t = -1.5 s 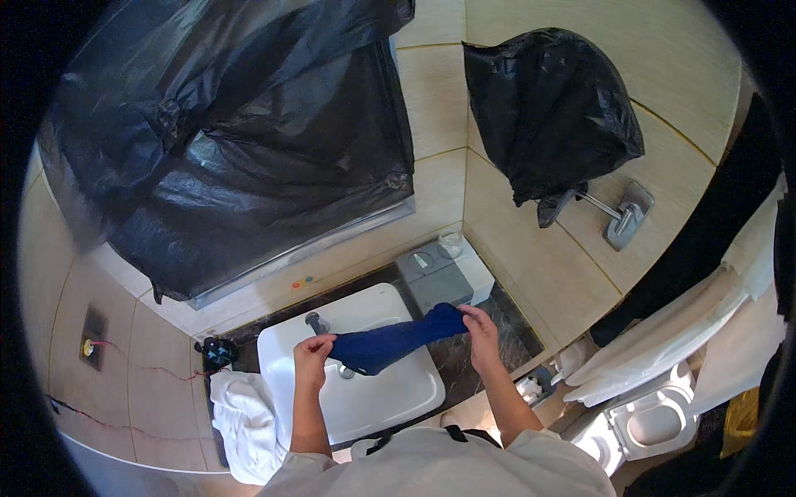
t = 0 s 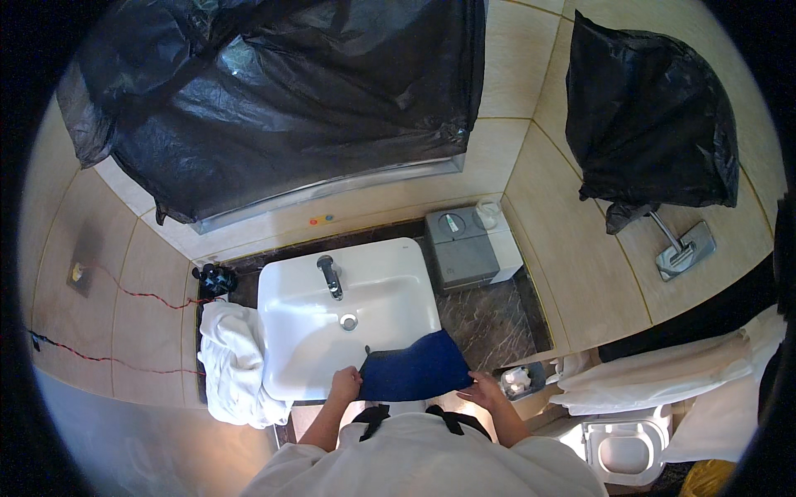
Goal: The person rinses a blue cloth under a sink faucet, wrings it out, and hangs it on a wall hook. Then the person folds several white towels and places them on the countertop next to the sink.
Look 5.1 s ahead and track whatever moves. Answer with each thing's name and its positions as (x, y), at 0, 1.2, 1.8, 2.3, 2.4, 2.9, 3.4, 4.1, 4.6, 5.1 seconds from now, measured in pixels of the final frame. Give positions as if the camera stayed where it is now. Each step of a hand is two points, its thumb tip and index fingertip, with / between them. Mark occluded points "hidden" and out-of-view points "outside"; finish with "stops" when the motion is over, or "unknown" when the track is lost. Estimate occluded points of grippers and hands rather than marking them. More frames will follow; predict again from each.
blue cloth: (414, 370) (360, 396) outside outside outside outside outside hidden hidden hidden
left hand: (361, 379)/(356, 378) (311, 428)/(309, 429) outside outside outside outside outside unknown
right hand: (469, 372)/(466, 375) (398, 335)/(399, 337) (299, 467)/(300, 464) outside outside outside outside unknown

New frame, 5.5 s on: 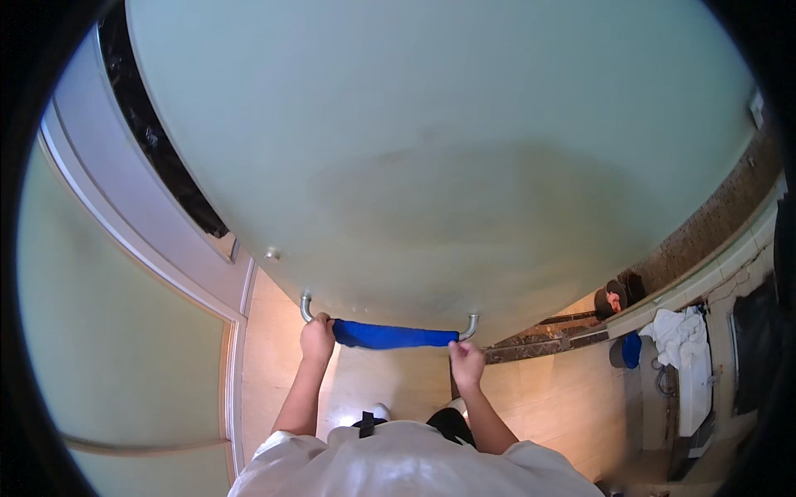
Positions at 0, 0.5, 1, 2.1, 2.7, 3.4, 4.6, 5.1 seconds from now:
left hand: (332, 321)/(328, 320) (328, 315)/(324, 313) (392, 345)/(389, 322) (588, 401)/(594, 389) (644, 383)/(645, 376) (671, 364)/(676, 351) (714, 348)/(719, 338) (681, 328)/(681, 324)
right hand: (451, 346)/(459, 345) (456, 339)/(460, 343) (434, 347)/(435, 331) (611, 409)/(611, 404) (657, 404)/(655, 401) (686, 397)/(685, 394) (717, 349)/(716, 351) (734, 358)/(734, 361)

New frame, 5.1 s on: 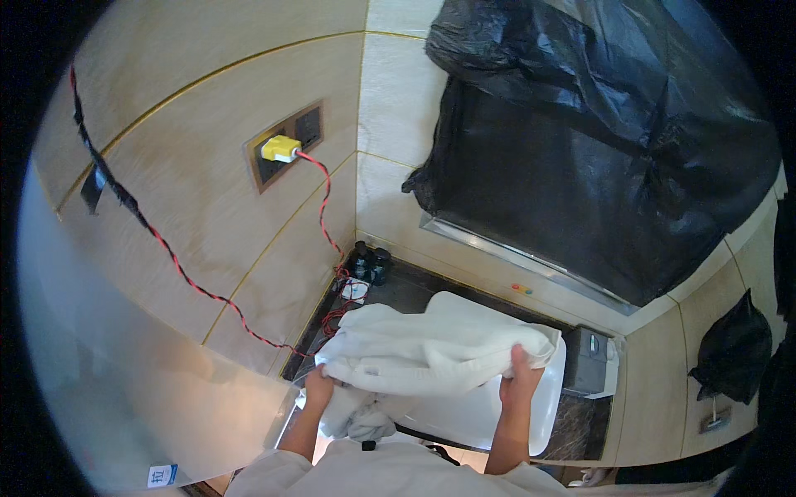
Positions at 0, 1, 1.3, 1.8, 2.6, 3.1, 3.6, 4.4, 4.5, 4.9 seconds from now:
white towel: (429, 352) (429, 339) (381, 314) (440, 366) (436, 415) (500, 422) (542, 433) (576, 438) (587, 430) (599, 423)
left hand: (329, 378)/(326, 366) (339, 351)/(340, 343) (313, 347)/(309, 331) (408, 382)/(413, 367) (434, 392)/(452, 385) (458, 454)/(484, 419) (504, 383)/(502, 391) (546, 401)/(543, 402) (567, 388)/(564, 390) (569, 395)/(569, 393)
right hand: (514, 346)/(526, 332) (476, 342)/(475, 326) (403, 338)/(412, 317) (456, 376)/(447, 365) (447, 412)/(431, 409) (526, 411)/(524, 389) (590, 440)/(599, 429) (628, 443)/(633, 430) (637, 436)/(641, 426) (631, 449)/(640, 443)

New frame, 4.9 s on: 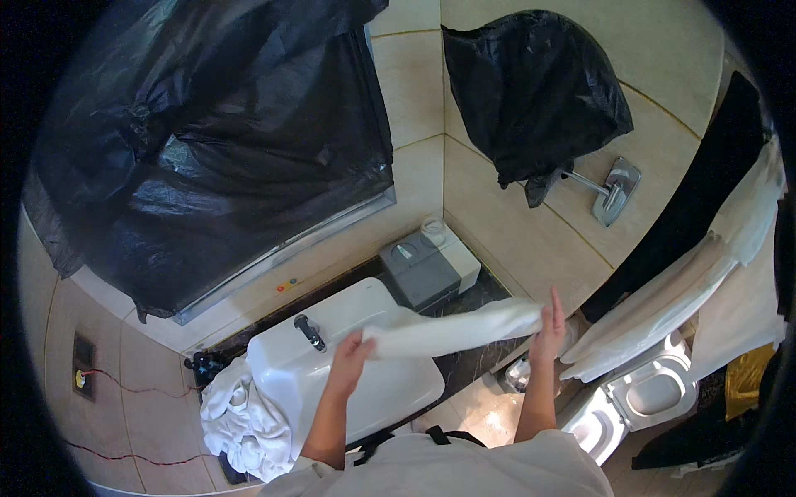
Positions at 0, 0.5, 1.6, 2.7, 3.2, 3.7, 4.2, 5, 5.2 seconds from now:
white towel: (450, 332) (450, 359) (447, 361) (433, 352) (452, 348) (454, 350) (460, 360) (503, 284) (467, 310)
left hand: (371, 343)/(375, 338) (381, 382)/(373, 382) (419, 386)/(419, 384) (430, 344)/(424, 338) (445, 358)/(439, 349) (461, 350)/(456, 339) (443, 340)/(447, 340) (434, 284)/(440, 276) (425, 307)/(428, 307)
right hand: (542, 310)/(550, 292) (530, 353)/(530, 359) (405, 352)/(413, 336) (436, 335)/(432, 318) (457, 343)/(456, 319) (459, 346)/(463, 316) (464, 339)/(455, 318) (483, 310)/(491, 308) (458, 322)/(465, 316)

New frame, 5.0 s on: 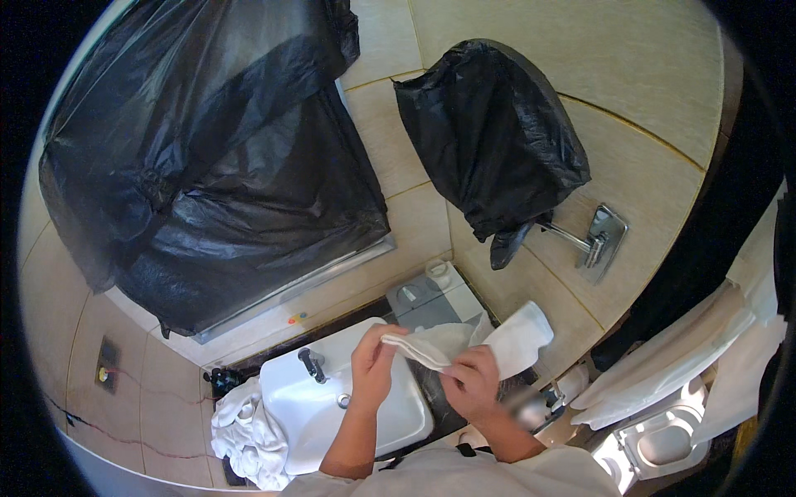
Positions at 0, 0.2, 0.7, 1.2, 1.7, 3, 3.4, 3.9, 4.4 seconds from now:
white towel: (466, 345) (445, 362) (429, 375) (420, 380) (421, 390) (418, 386) (430, 398) (434, 403) (430, 406)
left hand: (395, 342)/(402, 335) (403, 357)/(406, 356) (414, 379)/(412, 371) (408, 375)/(407, 370) (400, 371)/(402, 368) (375, 373)/(377, 364) (426, 390)/(420, 374) (426, 389)/(420, 381) (417, 392)/(416, 383)
right hand: (443, 370)/(447, 370) (435, 373)/(440, 368) (429, 377)/(435, 373) (427, 378)/(434, 375) (427, 398)/(425, 390) (452, 376)/(454, 369) (437, 384)/(435, 372) (448, 389)/(446, 379) (434, 396)/(427, 384)

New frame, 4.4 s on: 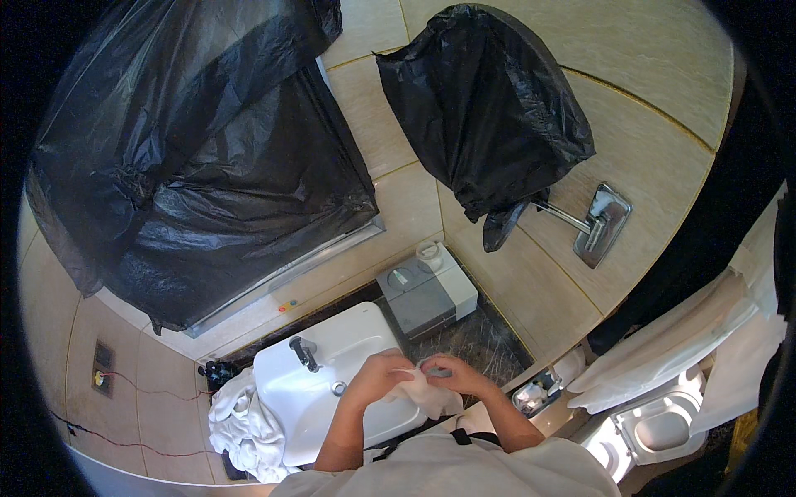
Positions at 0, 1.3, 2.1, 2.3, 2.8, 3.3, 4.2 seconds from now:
white towel: (425, 393) (433, 389) (427, 369) (439, 368) (431, 325) (440, 373) (432, 378)
left hand: (411, 379)/(410, 370) (407, 383)/(417, 374) (398, 370)/(396, 360) (385, 371)/(387, 365) (357, 353)/(370, 346) (401, 417)/(404, 415) (377, 351)/(372, 345)
right hand: (429, 383)/(422, 370) (435, 375)/(423, 365) (470, 359)/(471, 349) (488, 331)/(489, 325) (531, 319)/(527, 313) (504, 399)/(507, 394) (481, 332)/(488, 327)

